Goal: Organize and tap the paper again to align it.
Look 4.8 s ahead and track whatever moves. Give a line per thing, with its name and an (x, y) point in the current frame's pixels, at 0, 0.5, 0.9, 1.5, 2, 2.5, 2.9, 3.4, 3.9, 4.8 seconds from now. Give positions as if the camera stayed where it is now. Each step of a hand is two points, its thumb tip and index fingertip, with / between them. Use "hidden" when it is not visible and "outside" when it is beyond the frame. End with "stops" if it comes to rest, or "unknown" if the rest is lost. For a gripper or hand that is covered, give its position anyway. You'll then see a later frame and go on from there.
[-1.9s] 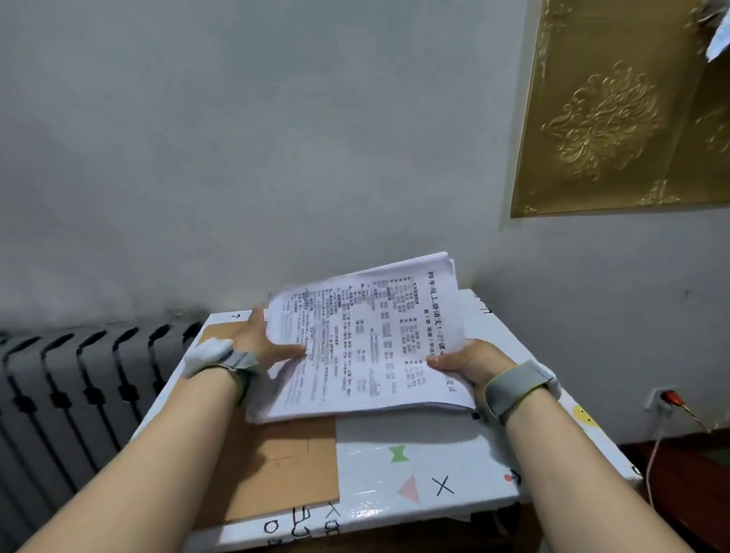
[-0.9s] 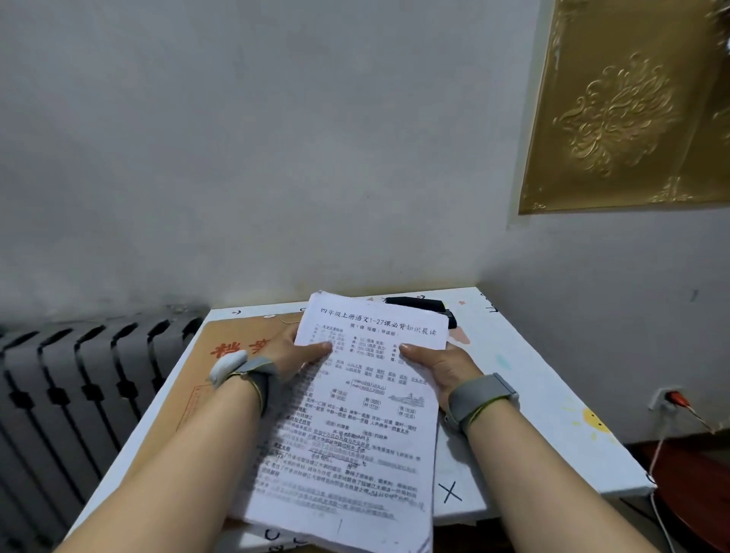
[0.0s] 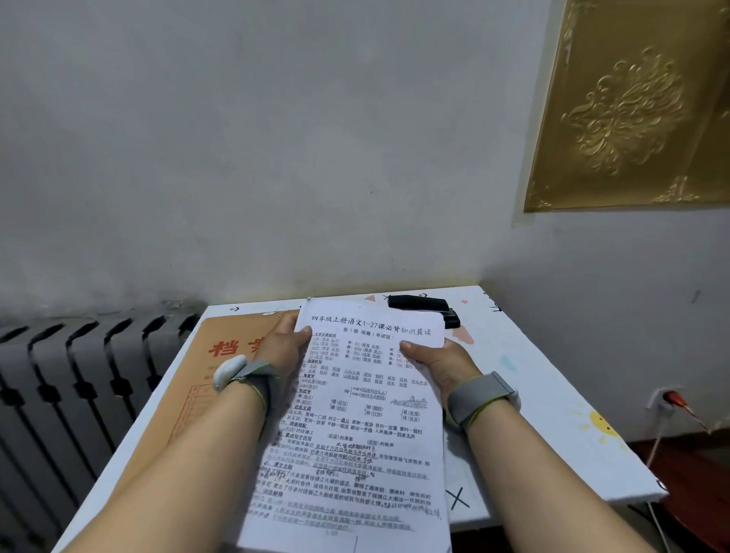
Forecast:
stack of printed white paper: (358, 416) (365, 427) (358, 413) (317, 435) (342, 325) (383, 285) (421, 288) (427, 298) (396, 274) (368, 338)
left hand: (306, 329)/(312, 318) (314, 313)/(311, 307) (332, 351)/(323, 359) (341, 354)/(340, 353) (274, 275)/(271, 286) (275, 300)/(263, 282) (359, 312)/(355, 308) (373, 357)/(361, 358) (340, 302)/(338, 295) (301, 338)/(312, 323)
right hand: (400, 352)/(401, 344) (398, 356)/(400, 343) (407, 347)/(407, 338) (380, 378)/(382, 377) (434, 324)/(389, 323) (429, 326)/(436, 313) (475, 314)/(482, 310) (475, 344)/(478, 333) (426, 349)/(426, 330) (413, 321)/(422, 322)

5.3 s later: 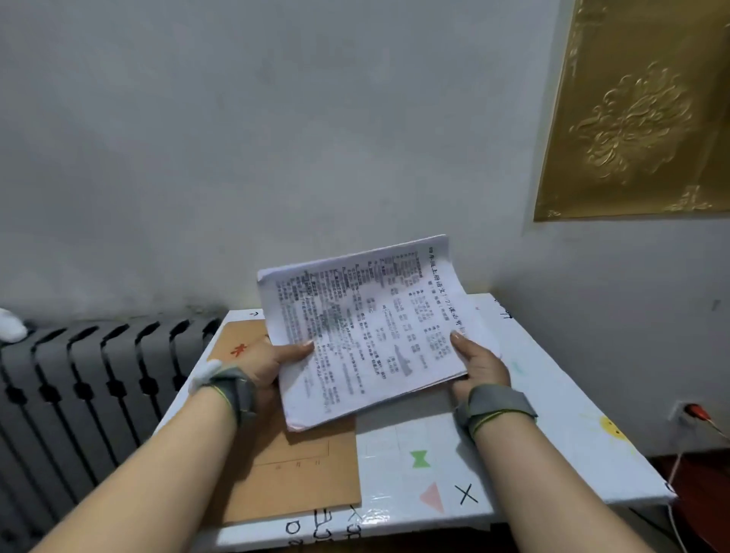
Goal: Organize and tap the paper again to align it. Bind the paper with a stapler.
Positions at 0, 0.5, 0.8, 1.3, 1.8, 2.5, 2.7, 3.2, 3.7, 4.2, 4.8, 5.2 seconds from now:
stack of printed white paper: (363, 331) (394, 304) (433, 311) (383, 331) (343, 351) (328, 364) (320, 386) (328, 388) (307, 404) (304, 418) stops
black stapler: (437, 313) (437, 313) (437, 313) (437, 313) (437, 313) (437, 313) (437, 313) (437, 313) (410, 324) (416, 341) (417, 345) (417, 354)
left hand: (318, 350)/(321, 337) (329, 308)/(328, 298) (381, 354)/(376, 339) (318, 351)/(322, 341) (280, 371)/(286, 358) (269, 353)/(234, 322) (350, 308)/(333, 259) (369, 307)/(347, 319) (366, 325)/(342, 337) (371, 335)/(346, 347) stops
right hand: (439, 335)/(444, 326) (453, 327)/(459, 310) (481, 346)/(489, 332) (451, 351)/(442, 337) (412, 366)/(396, 351) (394, 353)/(390, 355) (381, 360)/(377, 364) (378, 354)/(386, 368) (411, 336)/(413, 324) (411, 351)/(423, 338) (405, 355)/(410, 345) (397, 315)/(404, 335)

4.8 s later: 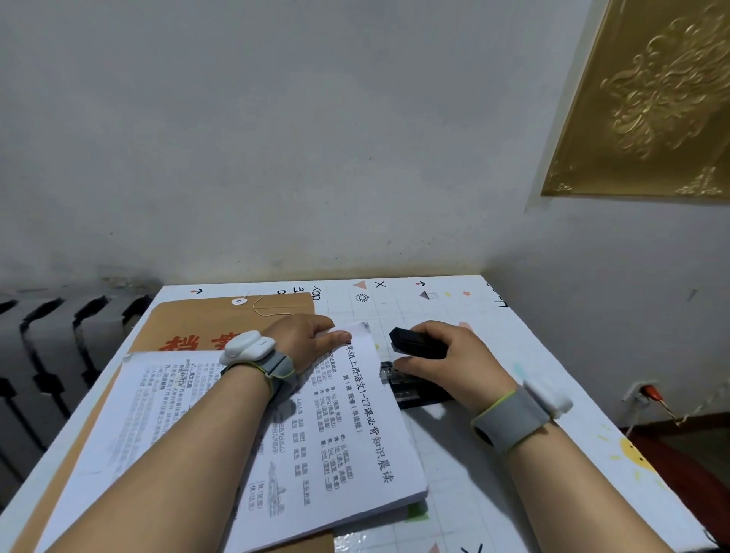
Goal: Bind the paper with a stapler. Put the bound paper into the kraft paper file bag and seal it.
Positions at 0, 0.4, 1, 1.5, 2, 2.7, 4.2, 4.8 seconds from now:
stack of printed white paper: (257, 439) (256, 442) (260, 461) (263, 469) (264, 467) (259, 463) (258, 460) (370, 354)
black stapler: (424, 367) (418, 372) (418, 375) (411, 384) (425, 377) (411, 381) (425, 310) (425, 310)
left hand: (348, 330)/(320, 342) (351, 334)/(320, 347) (356, 347)/(317, 360) (358, 351)/(317, 365) (357, 349)/(316, 363) (353, 349)/(318, 364) (347, 338)/(313, 357) (272, 307)/(209, 261)
right hand: (395, 363)/(401, 348) (385, 308)/(391, 331) (377, 314)/(375, 321) (380, 326)/(375, 327) (378, 226)/(377, 243) (379, 315)/(404, 355) (366, 359)/(385, 374) (455, 345)/(449, 335)

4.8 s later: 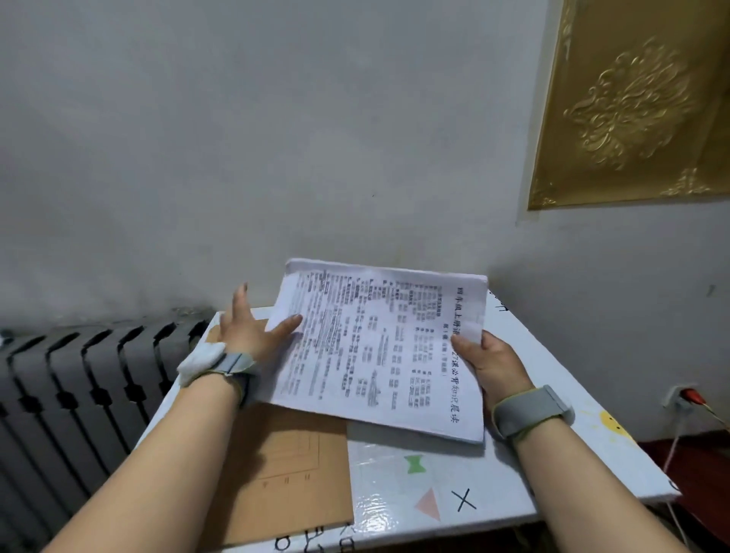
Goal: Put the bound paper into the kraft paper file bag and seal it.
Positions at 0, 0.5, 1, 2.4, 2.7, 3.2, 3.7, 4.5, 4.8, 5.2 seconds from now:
stack of printed white paper: (376, 348) (362, 347) (427, 301) (450, 297) (451, 305) (413, 329) (411, 325) (415, 328) (422, 326) (412, 328)
brown kraft paper file bag: (268, 428) (268, 428) (268, 428) (205, 374) (219, 309) (356, 480) (356, 480) (341, 475) (285, 437) (254, 430)
left hand: (299, 315)/(252, 285) (300, 347)/(289, 357) (295, 356)/(274, 348) (287, 342)/(303, 332) (238, 203)/(265, 198) (286, 275)/(310, 268) (381, 333)/(369, 362) (365, 392)/(383, 388) (377, 318)/(398, 320) (379, 432)/(364, 381)
right hand: (445, 337)/(439, 330) (439, 346)/(448, 337) (458, 345)/(461, 338) (472, 339)/(480, 333) (469, 340)/(472, 337) (449, 349)/(449, 347) (451, 349)/(447, 346) (449, 348)/(447, 341) (449, 349)/(448, 342) (443, 350)/(443, 342)

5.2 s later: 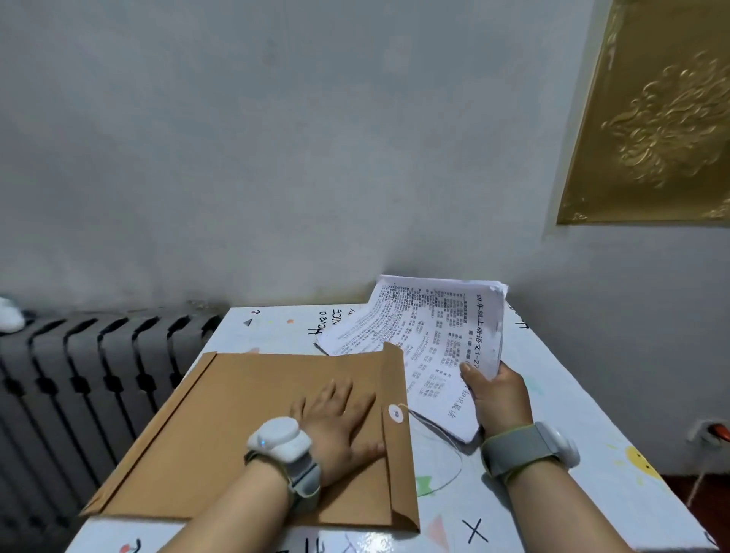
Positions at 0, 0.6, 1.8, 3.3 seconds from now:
stack of printed white paper: (428, 340) (454, 319) (392, 316) (406, 334)
brown kraft paper file bag: (260, 431) (274, 422) (259, 400) (259, 421)
left hand: (389, 448)/(375, 391) (414, 430)/(386, 373) (381, 418)/(361, 389) (344, 395)/(351, 394)
right hand: (459, 365)/(460, 357) (490, 355)/(491, 355) (437, 342)/(437, 329) (446, 370)/(457, 348)

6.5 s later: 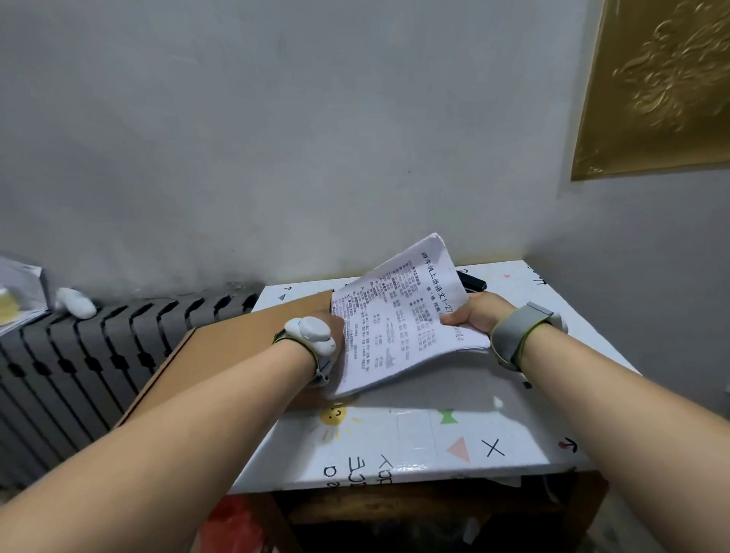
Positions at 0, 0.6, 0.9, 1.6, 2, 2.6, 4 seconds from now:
stack of printed white paper: (388, 323) (406, 315) (417, 315) (432, 368) hidden hidden hidden
brown kraft paper file bag: (245, 359) (278, 352) (280, 353) (303, 368) (306, 369) (314, 371) (315, 373)
left hand: (328, 334)/(337, 327) (377, 335)/(372, 324) (383, 331)/(378, 320) (406, 339)/(415, 312) (423, 321)/(420, 302) (420, 366)/(390, 308) (410, 356)/(409, 328)
right hand: (439, 325)/(434, 313) (430, 331)/(424, 320) (442, 329)/(433, 323) (421, 326)/(421, 329) (433, 336)/(429, 318) (424, 336)/(421, 331) (406, 330)/(413, 335)

